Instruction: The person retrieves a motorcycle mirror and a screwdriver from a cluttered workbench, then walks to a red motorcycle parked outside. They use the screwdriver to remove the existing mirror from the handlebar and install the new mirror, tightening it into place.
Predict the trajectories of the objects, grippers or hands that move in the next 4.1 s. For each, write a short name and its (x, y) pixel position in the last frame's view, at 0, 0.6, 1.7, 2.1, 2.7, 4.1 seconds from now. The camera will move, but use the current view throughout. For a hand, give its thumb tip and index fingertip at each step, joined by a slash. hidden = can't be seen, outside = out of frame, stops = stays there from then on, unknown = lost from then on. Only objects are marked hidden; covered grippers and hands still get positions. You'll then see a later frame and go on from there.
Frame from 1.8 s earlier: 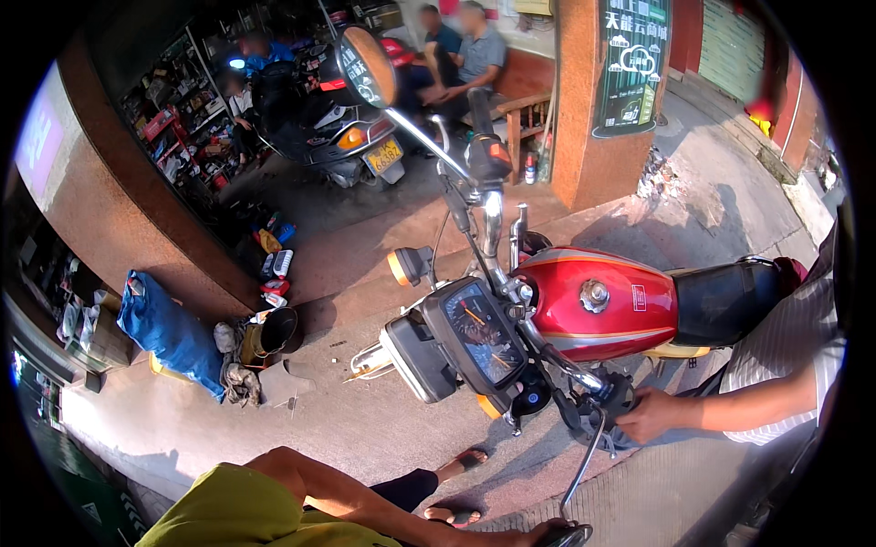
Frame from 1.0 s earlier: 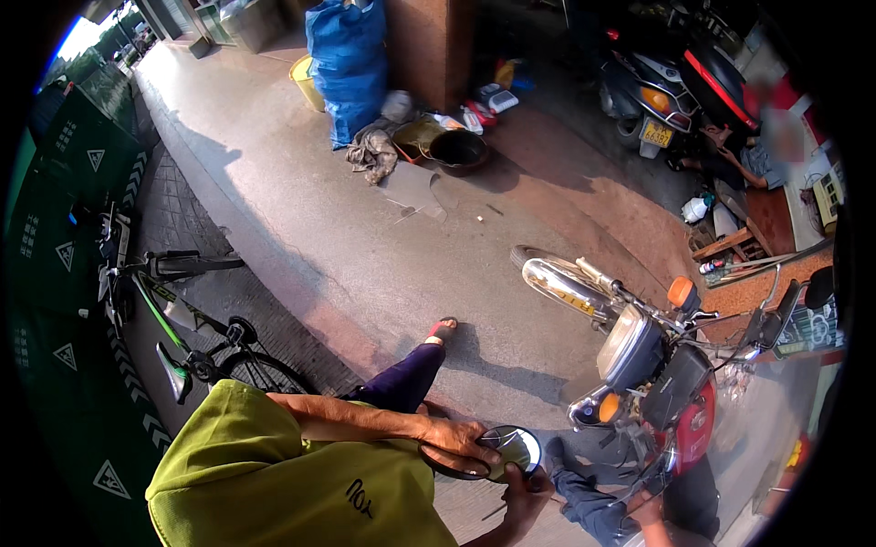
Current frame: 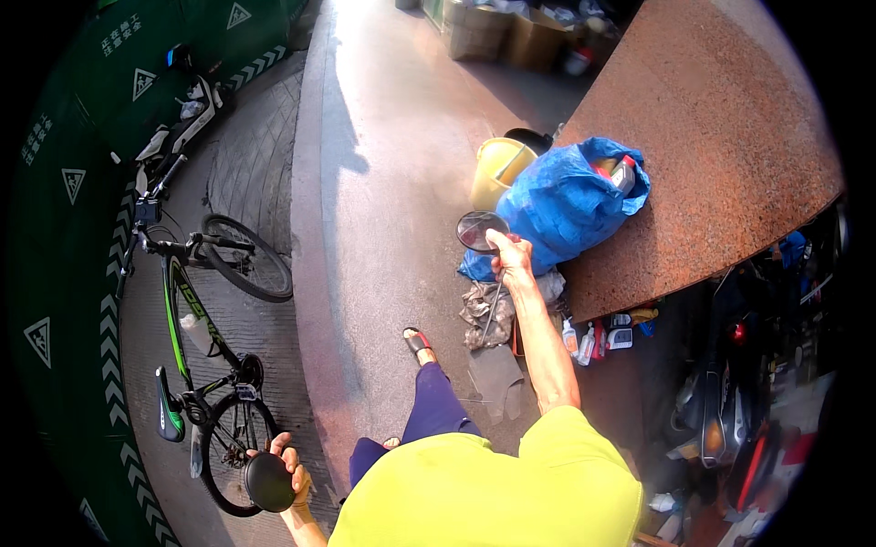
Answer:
round black replacement mirror: (270, 481) (388, 483) outside hidden hidden hidden
red-handled screwdriver: (494, 298) hidden outside hidden hidden hidden
left hand: (248, 455)/(283, 438) (363, 481)/(362, 452) outside unknown
right hand: (485, 228)/(492, 239) (368, 333)/(368, 329) outside unknown

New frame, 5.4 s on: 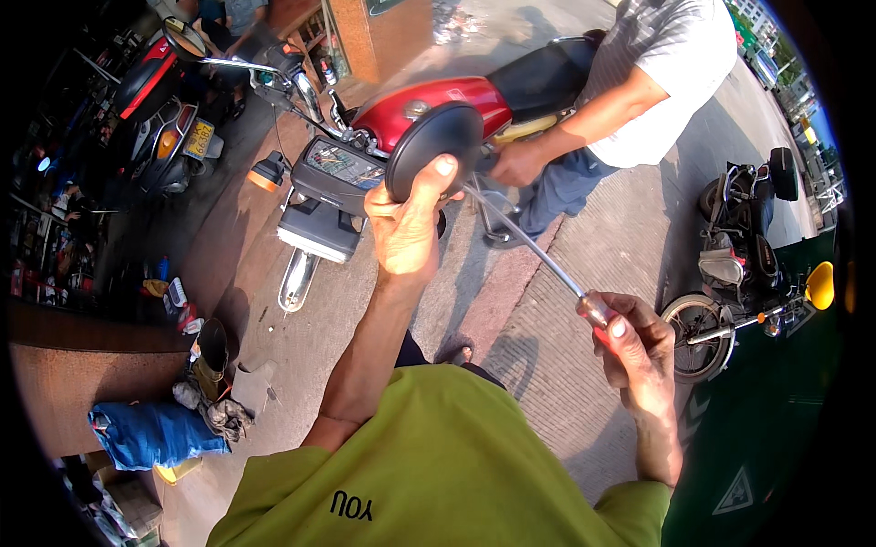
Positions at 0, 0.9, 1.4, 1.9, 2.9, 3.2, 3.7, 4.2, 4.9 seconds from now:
round black replacement mirror: (434, 152) (425, 160) (434, 167) (455, 170) (549, 208) (547, 210) (544, 221) (542, 223) (519, 236)
red-handled screwdriver: (552, 265) (534, 288) (529, 292) (531, 291) (591, 166) (591, 145) (570, 152) (558, 163) (522, 187)
left hand: (445, 161)/(445, 152) (416, 152)/(428, 145) (436, 175)/(442, 162) (455, 166)/(461, 169) (565, 206)/(560, 190) (552, 196)/(544, 187) (522, 249)/(520, 231) (524, 250)/(520, 230) (525, 252)/(556, 254)
right hand: (601, 330)/(592, 309) (560, 355)/(585, 313) (576, 344)/(560, 339) (555, 348)/(575, 311) (573, 218)/(587, 187) (562, 209)/(569, 195) (550, 222)/(564, 206) (538, 233)/(556, 215) (523, 248)/(535, 213)

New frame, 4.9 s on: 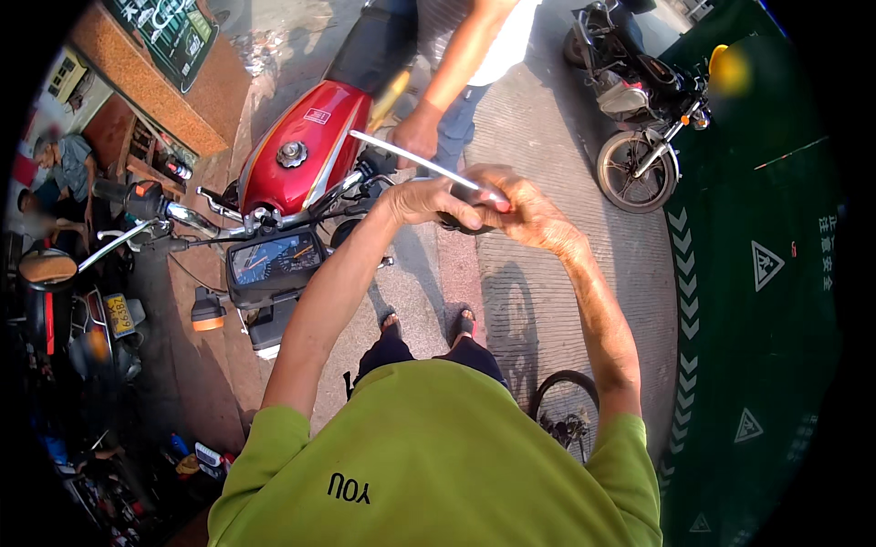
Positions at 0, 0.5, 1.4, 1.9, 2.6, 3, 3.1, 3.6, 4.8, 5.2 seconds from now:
round black replacement mirror: (465, 213) (465, 188) stops
red-handled screwdriver: (438, 170) (561, 257) (492, 311) (456, 312) (446, 303) (471, 309) (471, 307) (468, 307) (471, 300) (460, 299)
left hand: (481, 224)/(505, 205) (462, 184)/(496, 176) (459, 190)/(484, 182) (452, 183)/(486, 176) (450, 185)/(485, 177) (450, 189)/(482, 174) (450, 192)/(481, 174) (452, 188)/(486, 173) (459, 192)/(494, 180) (458, 192)/(492, 179)
right hand: (476, 222)/(465, 184) (511, 276)/(517, 277) (470, 340)/(476, 336) (446, 358)/(464, 337) (435, 357)/(458, 333) (477, 339)/(468, 332) (481, 338)/(464, 333) (464, 342)/(468, 333) (457, 340)/(479, 328) (468, 331)/(451, 326)

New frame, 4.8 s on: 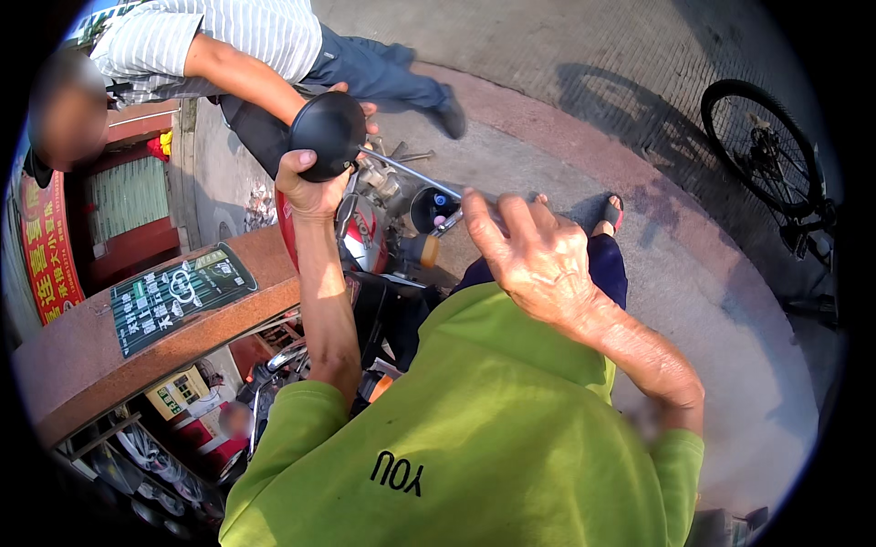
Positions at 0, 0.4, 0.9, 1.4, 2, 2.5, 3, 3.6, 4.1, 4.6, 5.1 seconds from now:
red-handled screwdriver: (441, 187) (442, 195) (445, 195) (462, 212) (433, 224) (428, 228) (426, 227) (427, 218) (427, 214) (415, 220) (418, 227)
left hand: (310, 155)/(348, 90) (311, 154)/(348, 90) (309, 152)/(350, 90) (309, 155)/(347, 90) (309, 154)/(345, 90) (310, 153)/(347, 90) (310, 153)/(347, 89) (310, 147)/(342, 87) (308, 143)/(345, 86) (273, 130)/(333, 90) unknown
right hand: (486, 230)/(483, 197) (478, 213)/(479, 218) (482, 230)/(491, 208) (491, 246)/(495, 232) (469, 265)/(476, 244) (459, 271)/(465, 236) (466, 270)/(471, 241) (459, 243)/(463, 242) (456, 244)/(476, 234) (441, 283)/(451, 236) (441, 302)/(441, 243)

